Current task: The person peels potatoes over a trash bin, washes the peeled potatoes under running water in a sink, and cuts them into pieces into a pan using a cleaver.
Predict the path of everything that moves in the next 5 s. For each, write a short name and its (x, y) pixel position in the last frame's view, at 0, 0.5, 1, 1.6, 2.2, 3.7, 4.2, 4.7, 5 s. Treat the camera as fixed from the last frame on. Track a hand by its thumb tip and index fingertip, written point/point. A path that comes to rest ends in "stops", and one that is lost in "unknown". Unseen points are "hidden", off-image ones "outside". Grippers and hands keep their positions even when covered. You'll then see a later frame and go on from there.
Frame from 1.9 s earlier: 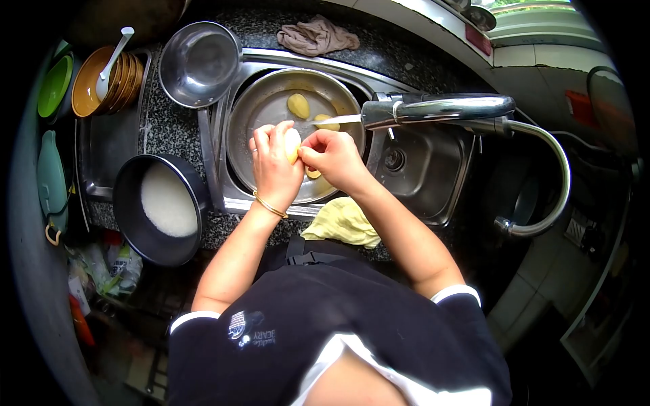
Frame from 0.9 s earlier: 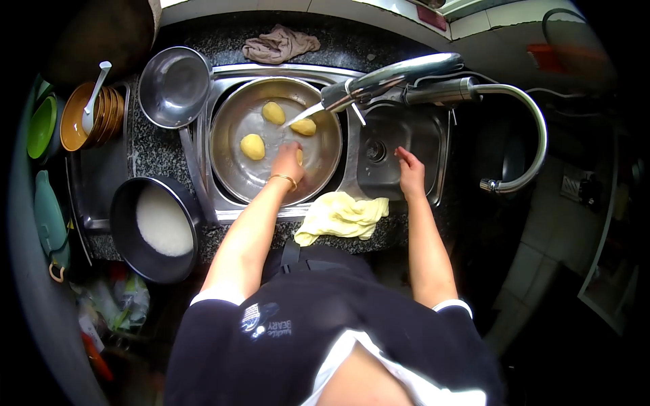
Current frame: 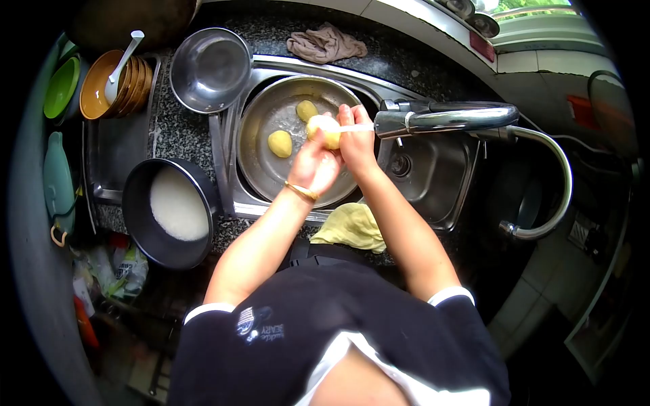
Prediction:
peeled yellow potato: (323, 131) (304, 125) (314, 138) (322, 142) (324, 144) hidden hidden hidden (300, 173)
peeled yellow potato: (334, 129) (334, 129) (334, 129) (334, 129) (334, 129) (318, 145) (329, 139) (327, 120) (342, 128)
left hand: (316, 126)/(331, 116) (296, 117)/(311, 111) (305, 127)/(318, 125) (327, 154)/(317, 119) (326, 165)/(328, 113) (310, 168)/(309, 155) (321, 123)/(320, 136) (316, 111)/(320, 105) (322, 134)/(315, 115)
right hand: (339, 106)/(335, 115) (317, 132)/(316, 126) (326, 137)/(322, 132) (339, 138)/(331, 132) (333, 141)/(332, 140) (318, 153)/(320, 134) (346, 126)/(326, 126) (332, 124)/(314, 115) (334, 116)/(339, 112)

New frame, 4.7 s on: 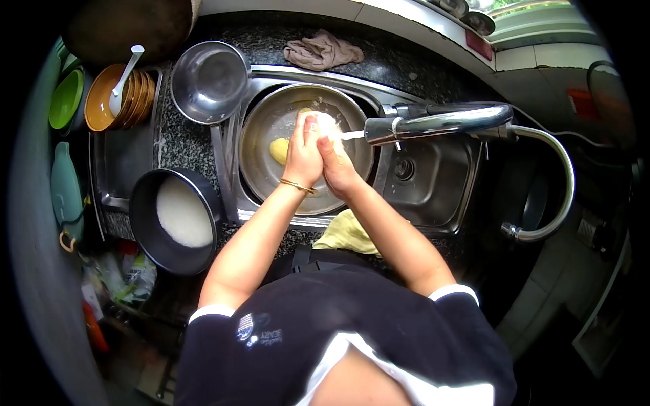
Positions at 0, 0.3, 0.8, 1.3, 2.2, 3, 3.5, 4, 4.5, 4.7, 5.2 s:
peeled yellow potato: (324, 128) (340, 135) (322, 122) (343, 121) (295, 127) stops
peeled yellow potato: (305, 114) (305, 114) (304, 128) (303, 140) (310, 154) (300, 168) (306, 171) (304, 162) (308, 180) (305, 174) (310, 172)
left hand: (312, 119)/(316, 113) (320, 142)/(313, 123) (311, 138)/(311, 115) (316, 149)/(306, 129) (305, 135)/(320, 152) (317, 180)/(304, 144) (327, 191)/(314, 146) (318, 176)/(303, 138) (321, 197)/(322, 153) (318, 184)/(313, 146) (319, 180)/(313, 150)
right hand: (327, 132)/(310, 123) (332, 123)/(336, 119) (335, 102)/(309, 110) (325, 131)/(335, 122) (324, 156)/(323, 153) (322, 169)/(322, 167) (324, 169)/(323, 167) (329, 155)/(325, 162) (325, 173)/(328, 179) stops

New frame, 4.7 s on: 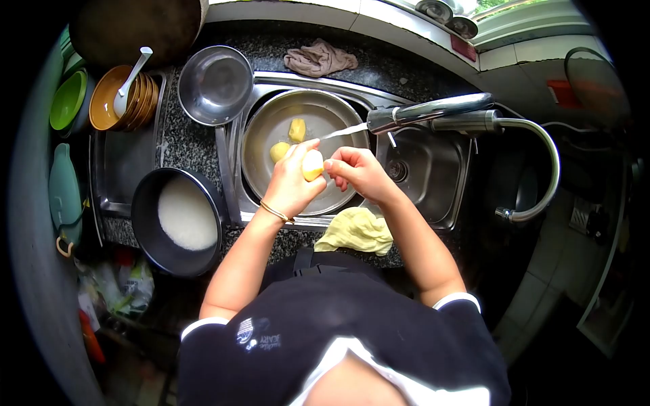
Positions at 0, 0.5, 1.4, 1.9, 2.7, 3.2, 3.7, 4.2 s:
peeled yellow potato: (280, 152) (280, 152) (280, 152) (280, 152) (280, 152) (288, 165) (285, 138) (308, 133)
peeled yellow potato: (297, 130) (297, 130) (297, 130) (302, 128) (320, 133) (323, 131) hidden hidden
peeled yellow potato: (312, 165) (316, 165) (322, 138) (325, 127) (315, 154) (310, 141) (308, 150) (324, 145)
left hand: (322, 176)/(317, 142) (323, 174)/(317, 146) (327, 118)/(327, 122) (301, 140)/(307, 125) (298, 111)/(310, 121) (307, 192)/(301, 163) (292, 146)/(286, 129) (325, 137)/(312, 121)
right hand: (326, 164)/(330, 172) (326, 170)/(327, 175) (338, 118)/(318, 119) (309, 133)/(316, 123) (312, 133)/(308, 119) (309, 141)/(319, 121) (317, 166)/(307, 158) (327, 123)/(315, 120)

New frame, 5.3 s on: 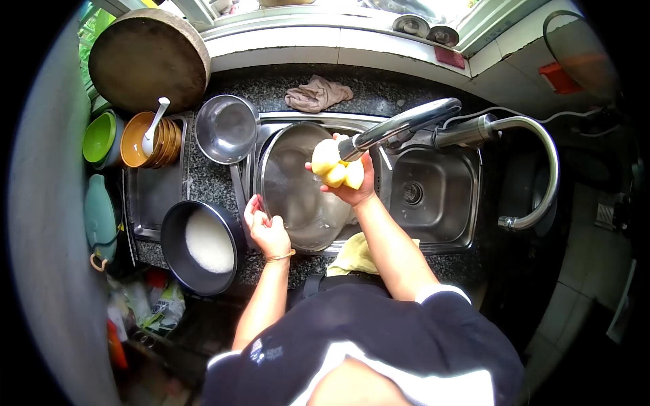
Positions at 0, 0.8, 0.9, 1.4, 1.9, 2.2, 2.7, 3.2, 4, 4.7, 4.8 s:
peeled yellow potato: (325, 155) (308, 168) (313, 162) (321, 193) stops
peeled yellow potato: (284, 202) (284, 202) (284, 202) (284, 202) (284, 202) (284, 202) (275, 197) (290, 190) stops
wide stainless steel basin: (305, 187) (305, 175) (319, 181) stops
left hand: (276, 217)/(269, 223) (272, 218)/(262, 222) (282, 218)/(271, 216) (283, 206)/(262, 198) (335, 200)/(330, 174) (346, 188)/(343, 165) (324, 199)/(320, 185) (276, 177)/(274, 158) unknown
right hand: (372, 150)/(336, 135) (340, 165)/(322, 157) (327, 180)/(325, 159) (349, 196)/(347, 188) (360, 193)/(369, 204) (407, 223)/(407, 232) (358, 212)/(359, 216) (409, 186)/(409, 188) (436, 196)/(434, 198) (417, 185)/(415, 187) (410, 177)/(408, 180)

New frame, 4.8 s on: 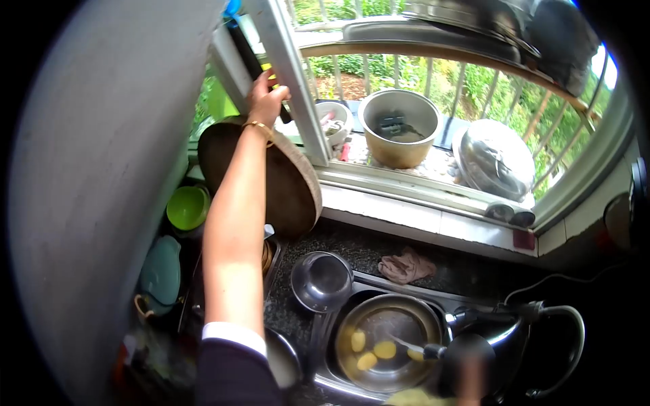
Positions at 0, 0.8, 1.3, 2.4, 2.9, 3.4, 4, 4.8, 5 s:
peeled yellow potato: (367, 360) (367, 360) (367, 360) (367, 360) (368, 356) (379, 371) (375, 371) (375, 371) (371, 376)
steel cleaver: (247, 56) (253, 56) (234, 47) (388, 386) (447, 374) (406, 385) (381, 387) (376, 383) (397, 384)
left hand: (284, 88)/(279, 69) (283, 84)/(285, 96) (273, 73)/(265, 85) outside/(389, 404) (374, 369)/(373, 355) (372, 372)/(386, 369) (373, 386)/(382, 378) (377, 387)/(381, 373) (367, 385)/(380, 383)
right hand: (465, 347)/(463, 349) (468, 371)/(466, 369) (449, 367)/(449, 368) outside/(379, 399) (445, 397)/(450, 388) outside/(421, 404) outside outside/(390, 405) (397, 405)/(399, 398)

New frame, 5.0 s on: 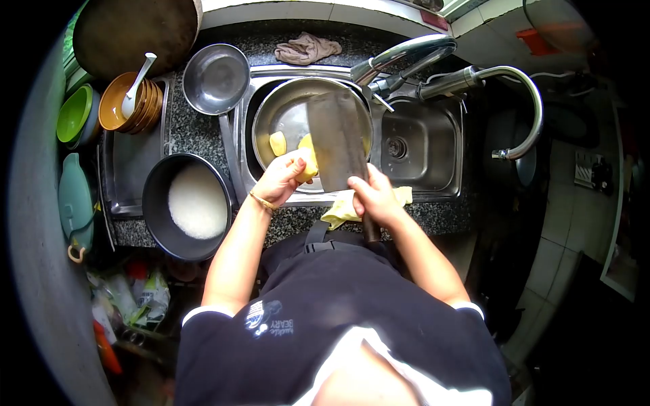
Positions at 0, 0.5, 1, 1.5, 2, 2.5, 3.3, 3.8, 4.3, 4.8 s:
peeled yellow potato: (277, 143) (277, 143) (277, 143) (277, 143) (277, 143) (277, 143) (276, 144) (314, 145) (308, 161) (306, 167)
steel cleaver: (337, 142) (324, 158) (317, 161) (330, 148) (334, 143) (321, 146) (355, 146) (341, 146) (321, 168) (318, 157)
left hand: (303, 157)/(317, 157) (309, 158)/(316, 163) (324, 168)/(322, 164) (314, 165)/(313, 171) (294, 144)/(308, 142) (297, 146)/(318, 147) (293, 147)/(281, 131) (312, 147)/(317, 140) (322, 166)/(321, 165) (319, 171)/(327, 171)
right hand: (350, 180)/(349, 172) (364, 203)/(361, 191) (356, 201)/(352, 191) (352, 189)/(349, 180) (350, 187)/(348, 179) (339, 195)/(341, 185) (364, 177)/(362, 171) (362, 186)/(364, 177) (364, 200)/(358, 189) (358, 203)/(356, 193)

